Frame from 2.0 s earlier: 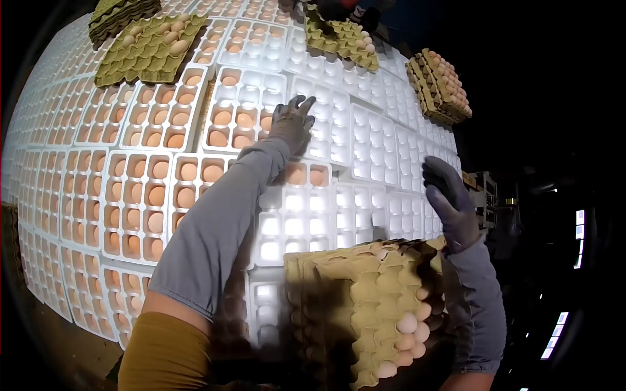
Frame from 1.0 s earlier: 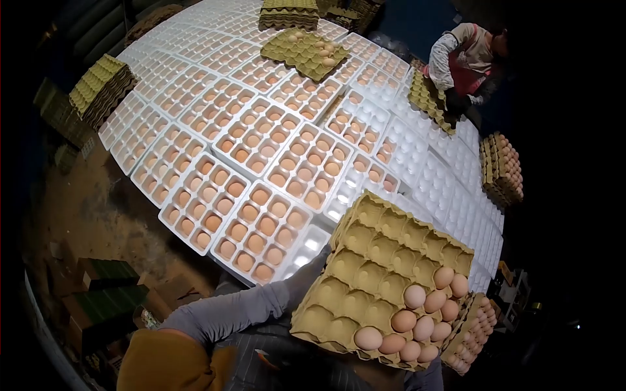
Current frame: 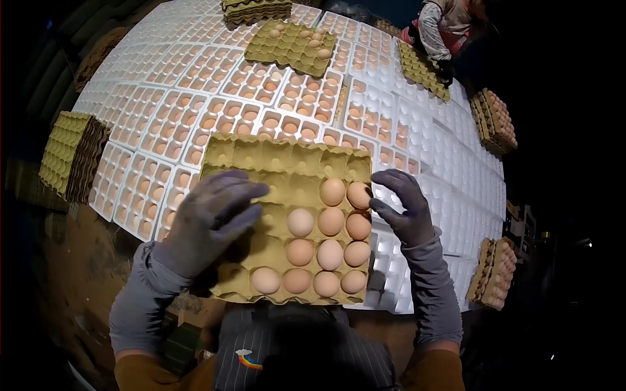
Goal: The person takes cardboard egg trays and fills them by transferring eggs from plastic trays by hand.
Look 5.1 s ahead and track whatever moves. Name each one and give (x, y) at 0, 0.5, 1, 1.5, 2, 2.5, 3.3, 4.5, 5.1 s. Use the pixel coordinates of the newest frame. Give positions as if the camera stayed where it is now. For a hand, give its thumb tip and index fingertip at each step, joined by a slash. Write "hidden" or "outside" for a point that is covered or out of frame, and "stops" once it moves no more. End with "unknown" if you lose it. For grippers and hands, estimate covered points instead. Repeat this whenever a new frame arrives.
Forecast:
handful of brown eggs: hidden (397, 224) (401, 215) (393, 243) (436, 229) (412, 171) hidden hidden hidden
handful of brown eggs: hidden (326, 203) (331, 179) (343, 211) (442, 241) (394, 173) hidden hidden hidden
handful of brown eggs: hidden hidden hidden hidden hidden hidden hidden (376, 259) (415, 272)
handful of brown eggs: hidden hidden hidden hidden hidden hidden (325, 277) (297, 248) (381, 348)
left hand: (255, 213)/(260, 189) (306, 218)/(314, 196) (346, 187)/(341, 171) (354, 221)/(344, 187) (446, 259)/(441, 236) (396, 180)/(396, 167) (410, 315)/(424, 305) (301, 263)/(297, 233) (389, 346)/(382, 330)
right hand: (372, 204)/(377, 176) (373, 233)/(377, 205) (393, 227)/(389, 194) (376, 272)/(385, 233) (431, 235)/(433, 222) (405, 181)/(405, 170) (414, 258)/(422, 243) (384, 262)/(362, 228) (439, 259)/(404, 261)

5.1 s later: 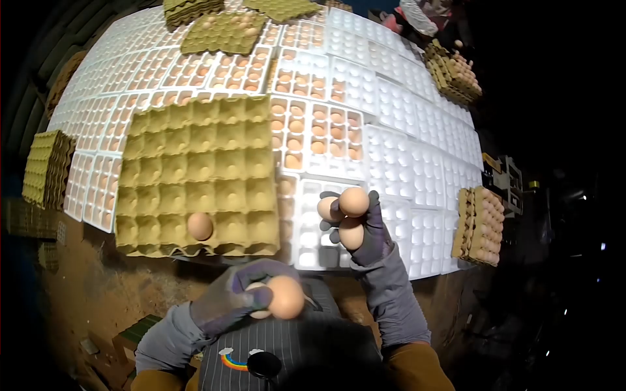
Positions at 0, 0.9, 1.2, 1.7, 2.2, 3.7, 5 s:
green cardboard egg tray: (199, 176) (199, 176) (199, 176) (199, 176) (195, 171) (104, 180) (104, 180)
handful of brown eggs: (345, 213) (346, 166) hidden hidden hidden hidden hidden
brown egg: (200, 226) (200, 226) (200, 226) (187, 184) (242, 38) stops
handful of brown eggs: hidden hidden hidden hidden hidden (237, 109) (192, 98)
handful of brown eggs: hidden hidden hidden hidden hidden (155, 119) (152, 137)
left hand: (275, 290)/(293, 279) (323, 182)/(320, 163) (363, 236)/(364, 212) (156, 191)/(137, 161) (154, 195)/(141, 165) (154, 125)/(159, 105) (147, 150)/(151, 130)
right hand: (372, 192)/(330, 201) (347, 175)/(345, 160) (336, 180)/(339, 162) (184, 185)/(179, 161) (247, 31)/(251, 28) (240, 114)/(239, 92) (202, 106)/(189, 102)

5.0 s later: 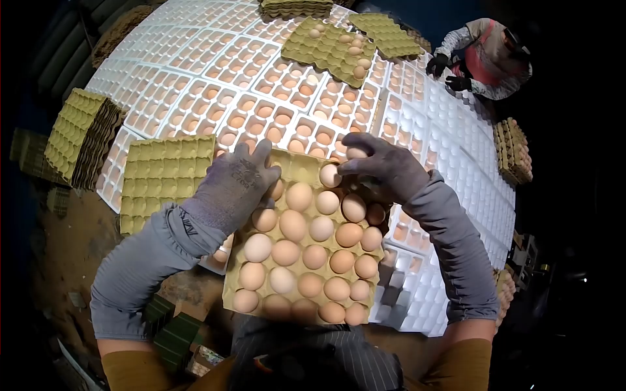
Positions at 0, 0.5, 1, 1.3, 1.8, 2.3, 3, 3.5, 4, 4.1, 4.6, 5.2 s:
handful of brown eggs: (344, 166) (412, 206) (440, 283) (427, 269) hidden hidden hidden hidden hidden hidden hidden hidden
handful of brown eggs: (272, 186) (280, 219) (420, 314) (409, 261) hidden hidden hidden hidden hidden hidden hidden hidden
handful of brown eggs: hidden hidden hidden hidden hidden hidden (378, 216) (352, 204) (385, 197) (380, 202) (331, 202) (433, 271)
handful of brown eggs: hidden hidden hidden hidden hidden hidden (291, 211) (278, 164) (258, 213) (274, 229) (290, 224) (307, 219)
left hand: (263, 199)/(272, 175) (296, 212)/(306, 218) (417, 333)/(425, 308) (409, 274)/(411, 258) (397, 293)/(400, 278) (401, 336)/(418, 328) (308, 211)/(316, 187) (267, 156)/(281, 143) (259, 215)/(268, 201) (276, 232)/(290, 219) (301, 229)/(294, 220) (314, 241)/(309, 214)
right hand: (356, 182)/(341, 169) (433, 195)/(399, 185) (433, 287)/(442, 277) (420, 279)/(429, 268) (406, 286)/(408, 276) (409, 286)/(412, 277) (378, 221)/(381, 195) (343, 215)/(365, 197) (392, 198)/(371, 179) (382, 211)/(363, 170) (334, 209)/(333, 187) (445, 268)/(427, 255)

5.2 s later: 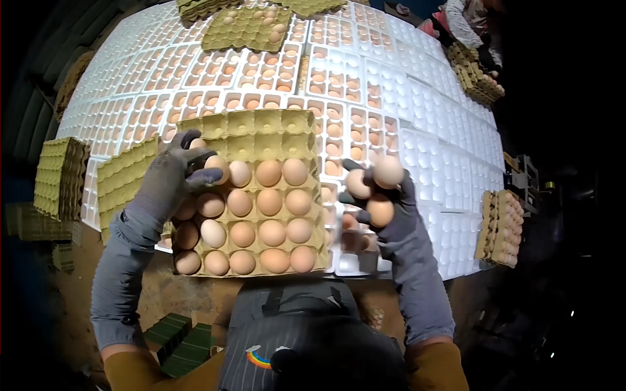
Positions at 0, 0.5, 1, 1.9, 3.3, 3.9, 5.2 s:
handful of brown eggs: (377, 188) (415, 256) (391, 253) hidden hidden hidden hidden
handful of brown eggs: (210, 163) (380, 291) (359, 261) hidden hidden hidden hidden
handful of brown eggs: hidden hidden hidden (324, 192) (237, 163) (348, 189) (450, 231)
handful of pale eggs: hidden hidden hidden hidden (162, 192) (200, 190) hidden
left hand: (220, 181)/(215, 160) (388, 305)/(381, 281) (377, 269)/(378, 253) (356, 280)/(367, 266) (167, 197)/(168, 173) (196, 194)/(203, 184) (435, 231)/(441, 214)
right hand: (390, 179)/(363, 171) (410, 266)/(414, 253) (386, 253)/(388, 240) (400, 248)/(403, 240) (248, 182)/(236, 158) (376, 176)/(334, 174) (433, 232)/(441, 214)

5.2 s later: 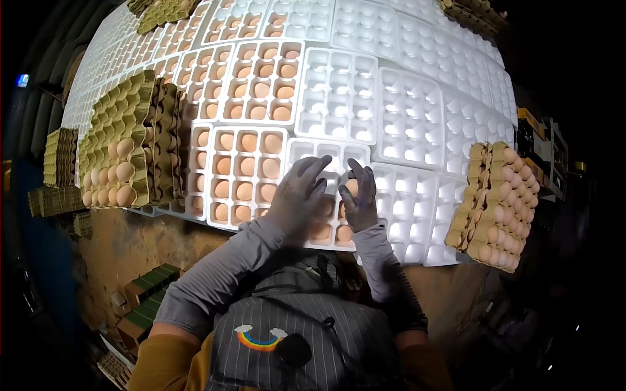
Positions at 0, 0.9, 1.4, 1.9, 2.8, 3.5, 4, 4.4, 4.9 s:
handful of brown eggs: hidden (110, 138) (97, 154) (95, 160) (125, 175) (348, 199) (359, 155) hidden hidden
handful of brown eggs: hidden hidden (86, 180) (86, 181) (93, 179) (198, 190) (315, 153) hidden hidden
left hand: (323, 186)/(329, 159) (106, 156)/(105, 136) (87, 190)/(85, 170) (86, 188)/(84, 172) (92, 187)/(92, 166) (206, 223)/(198, 185) (320, 174)/(329, 150) (327, 114)/(325, 87) (182, 220)/(170, 199)
right hand: (342, 189)/(350, 162) (108, 138)/(111, 126) (94, 163)/(101, 146) (89, 175)/(101, 157) (129, 157)/(123, 164) (345, 197)/(349, 181) (354, 167)/(360, 151) (353, 124)/(356, 100) (208, 167)/(200, 144)

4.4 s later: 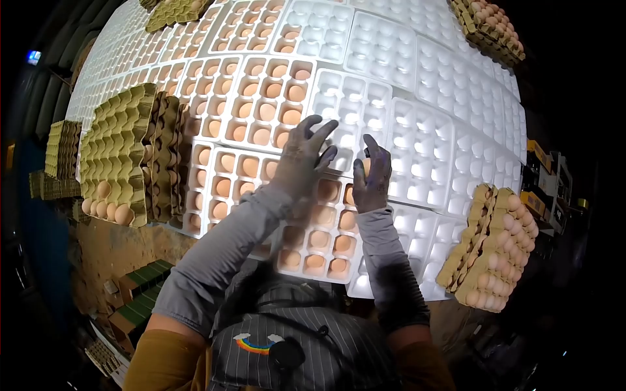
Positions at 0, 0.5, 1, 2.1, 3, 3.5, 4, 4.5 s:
handful of brown eggs: hidden (100, 213) (79, 204) (88, 186) (393, 175) (371, 120) hidden hidden
handful of brown eggs: hidden (74, 214) (73, 211) (80, 207) (335, 148) hidden hidden hidden
left hand: (333, 152)/(333, 123) (179, 255)/(168, 237) (89, 219)/(84, 201) (98, 212)/(96, 201) (332, 170)/(340, 146) (346, 102)/(348, 80) (216, 196)/(217, 167) (85, 196)/(83, 172)
right hand: (359, 164)/(365, 139) (205, 208)/(197, 187) (76, 204)/(88, 188) (91, 161)/(88, 167) (376, 186)/(395, 170) (358, 112)/(362, 97) (303, 150)/(303, 122) (120, 206)/(134, 166)

